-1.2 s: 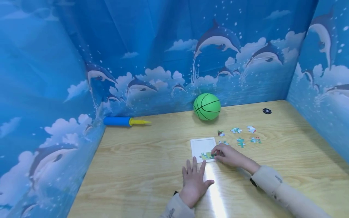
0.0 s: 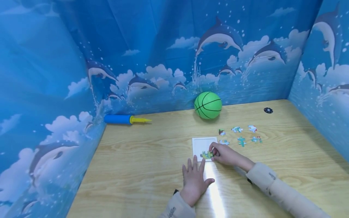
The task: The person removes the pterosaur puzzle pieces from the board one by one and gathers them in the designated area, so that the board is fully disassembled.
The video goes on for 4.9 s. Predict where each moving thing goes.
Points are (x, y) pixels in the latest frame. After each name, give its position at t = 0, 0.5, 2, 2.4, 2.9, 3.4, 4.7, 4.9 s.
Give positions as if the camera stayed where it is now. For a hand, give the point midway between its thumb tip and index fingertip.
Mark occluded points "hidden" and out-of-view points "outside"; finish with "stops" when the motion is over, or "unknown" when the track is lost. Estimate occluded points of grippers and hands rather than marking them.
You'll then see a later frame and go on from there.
light green edge puzzle piece: (207, 155) (213, 154) (246, 155) stops
green corner puzzle piece: (214, 154) (214, 154) (214, 154) (214, 154) (214, 154) (214, 154) (242, 151) (256, 152)
right hand: (210, 156) (218, 153) (250, 155) (247, 151) (220, 153) (213, 155) (241, 146) (255, 148)

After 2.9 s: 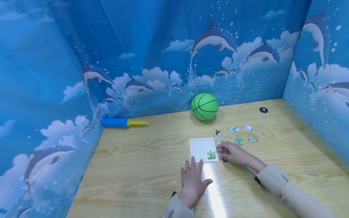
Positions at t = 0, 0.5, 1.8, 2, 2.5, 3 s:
green corner puzzle piece: (211, 154) (211, 155) (239, 151) (252, 152) (261, 153) (260, 152)
right hand: (217, 153) (210, 155) (238, 146) (251, 147) (262, 150) (260, 149)

